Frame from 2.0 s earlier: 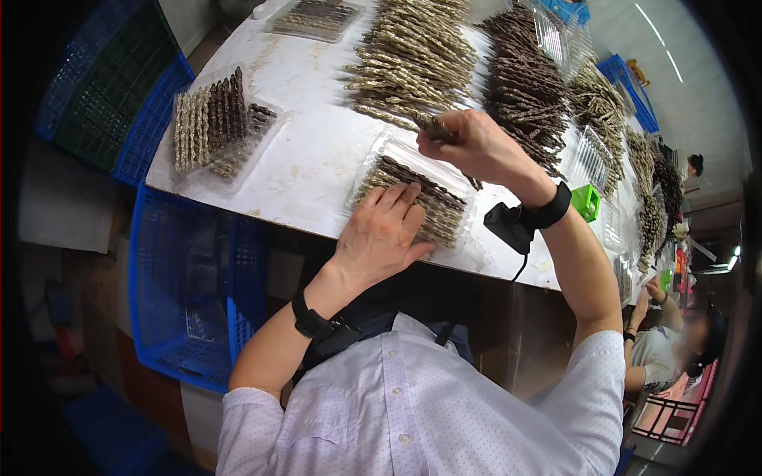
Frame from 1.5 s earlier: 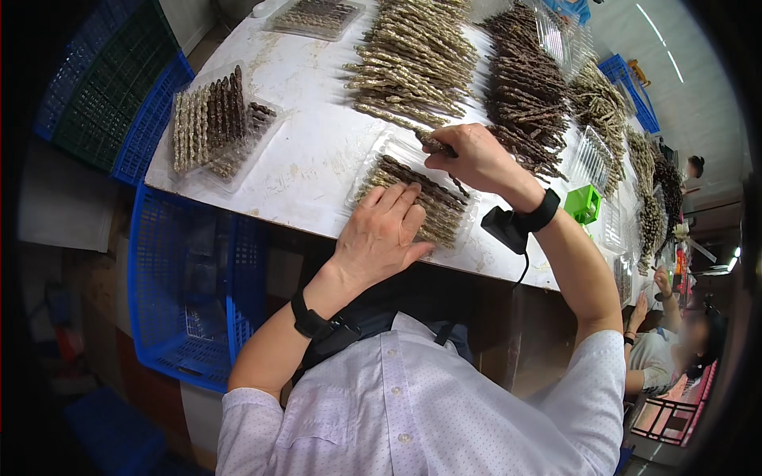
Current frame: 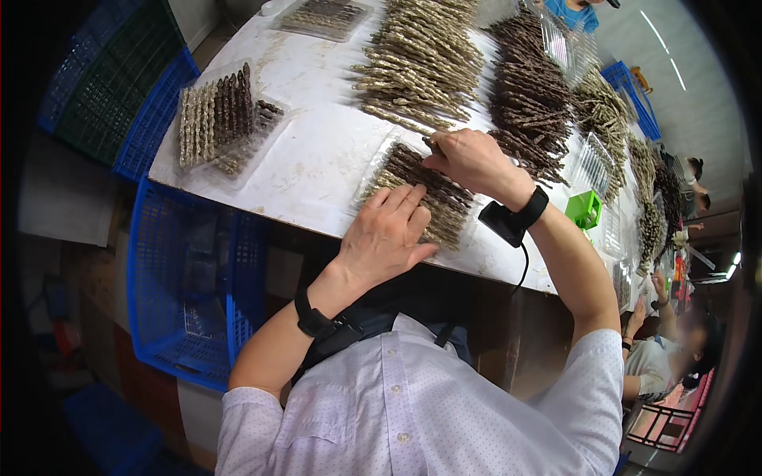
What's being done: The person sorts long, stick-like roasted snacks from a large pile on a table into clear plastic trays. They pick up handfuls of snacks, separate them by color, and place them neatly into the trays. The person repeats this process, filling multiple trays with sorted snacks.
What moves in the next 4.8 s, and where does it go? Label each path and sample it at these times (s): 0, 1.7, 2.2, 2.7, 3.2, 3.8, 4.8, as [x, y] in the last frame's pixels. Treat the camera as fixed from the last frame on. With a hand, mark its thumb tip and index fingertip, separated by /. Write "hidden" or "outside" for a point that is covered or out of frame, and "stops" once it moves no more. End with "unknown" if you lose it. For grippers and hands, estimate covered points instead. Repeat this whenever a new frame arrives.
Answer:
clear plastic tray of light and dark sticks: [417, 194] [417, 194] [417, 194] [417, 194] [417, 194] [422, 195] [338, 163]
single dark snack stick: hidden hidden [513, 120] [464, 149] [446, 153] [441, 160] hidden
left hand: [429, 247]/[421, 213] [421, 249]/[410, 222] [422, 248]/[413, 219] [420, 250]/[414, 218] [423, 250]/[417, 217] [424, 253]/[418, 220] [298, 221]/[305, 197]
right hand: [424, 163]/[446, 154] [530, 126]/[524, 119] [504, 124]/[509, 116] [458, 142]/[461, 130] [439, 153]/[438, 142] [446, 156]/[447, 151] [410, 120]/[416, 125]

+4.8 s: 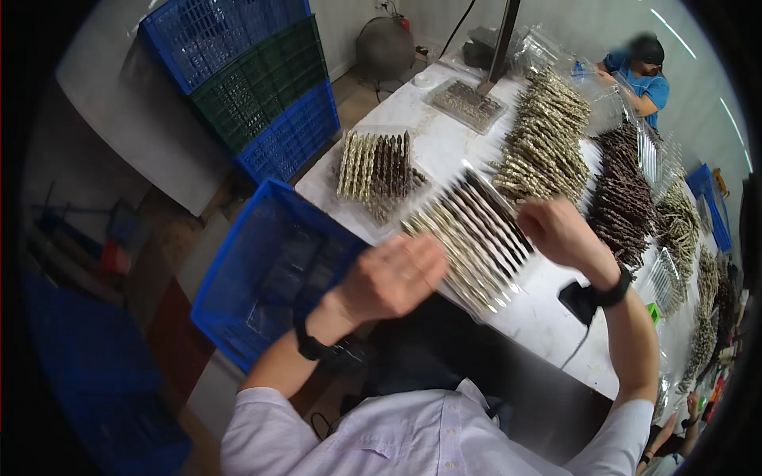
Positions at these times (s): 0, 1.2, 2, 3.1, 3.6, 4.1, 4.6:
clear plastic tray of light and dark sticks: [468, 242] [375, 159] stops
clear ribbed plastic tray: hidden [681, 354] [669, 347] [518, 290] [514, 274] [506, 272] [506, 272]
left hand: [428, 276]/[440, 260] [465, 306]/[481, 292] [484, 294]/[491, 281] [485, 328]/[492, 314] [492, 320]/[488, 302] stops
right hand: [528, 222]/[531, 226] [525, 354]/[531, 339] [653, 347]/[657, 348] [549, 306]/[541, 298] [562, 155]/[578, 146] [550, 158]/[560, 141] [555, 143]/[558, 141]

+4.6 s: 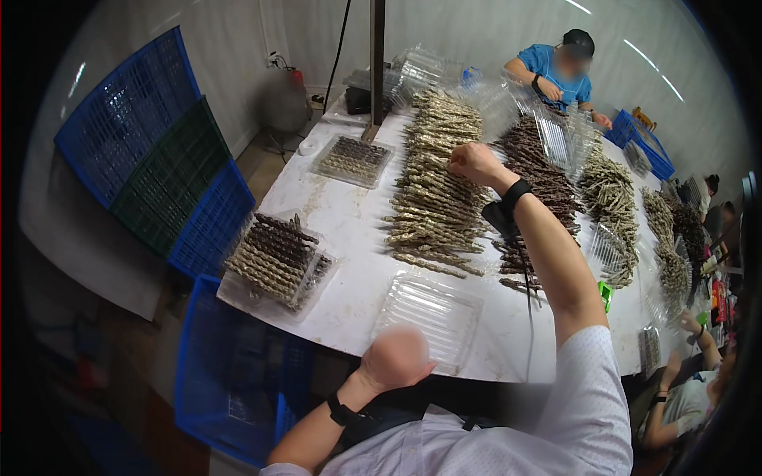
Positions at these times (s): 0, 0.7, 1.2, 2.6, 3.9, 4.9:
bunch of light snack sticks: [452, 167] [447, 159] [444, 156] [461, 205] [481, 152] [546, 304]
left hand: [431, 363]/[420, 351] [432, 361]/[419, 352] [432, 360]/[418, 351] [432, 359]/[420, 349] [432, 357]/[419, 348] [524, 334]/[518, 301]
right hand: [450, 168]/[454, 164] [447, 169]/[445, 159] [444, 160]/[442, 156] [448, 188]/[453, 200] [463, 159]/[474, 156] [543, 306]/[540, 284]

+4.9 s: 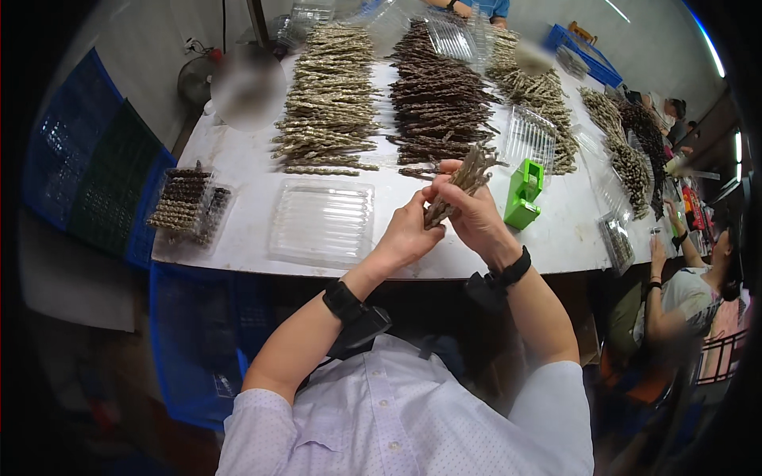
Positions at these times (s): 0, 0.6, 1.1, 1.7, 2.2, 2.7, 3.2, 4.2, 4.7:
bunch of light snack sticks: [457, 188] [439, 205] [427, 212] [433, 207] [421, 196] [339, 145] [350, 184] [327, 233] [324, 226]
left hand: [443, 227]/[430, 194] [433, 230]/[418, 195] [429, 238]/[424, 204] [440, 239]/[422, 202] [379, 261]/[372, 233] [340, 267]/[336, 251] [328, 265]/[328, 252] [337, 263]/[330, 255] [334, 263]/[329, 254]
right hand: [442, 184]/[442, 165] [414, 213]/[427, 175] [410, 218]/[413, 201] [412, 211]/[421, 202] [411, 207]/[416, 194] [334, 155]/[341, 140] [331, 192]/[342, 190] [325, 243]/[331, 231] [323, 234]/[326, 223]

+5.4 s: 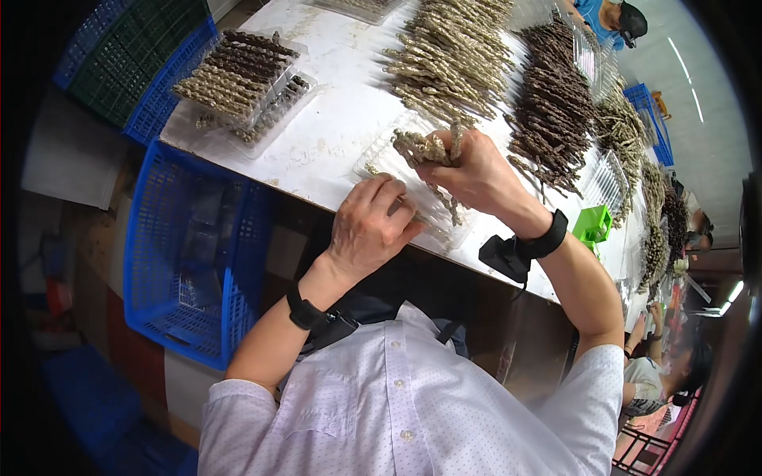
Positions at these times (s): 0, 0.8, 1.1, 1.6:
bunch of light snack sticks: [433, 161] [413, 171] [441, 150] [445, 162]
right hand: [424, 169]/[435, 166] [411, 178]/[420, 170] [426, 163]/[440, 159] [435, 177]/[446, 165]

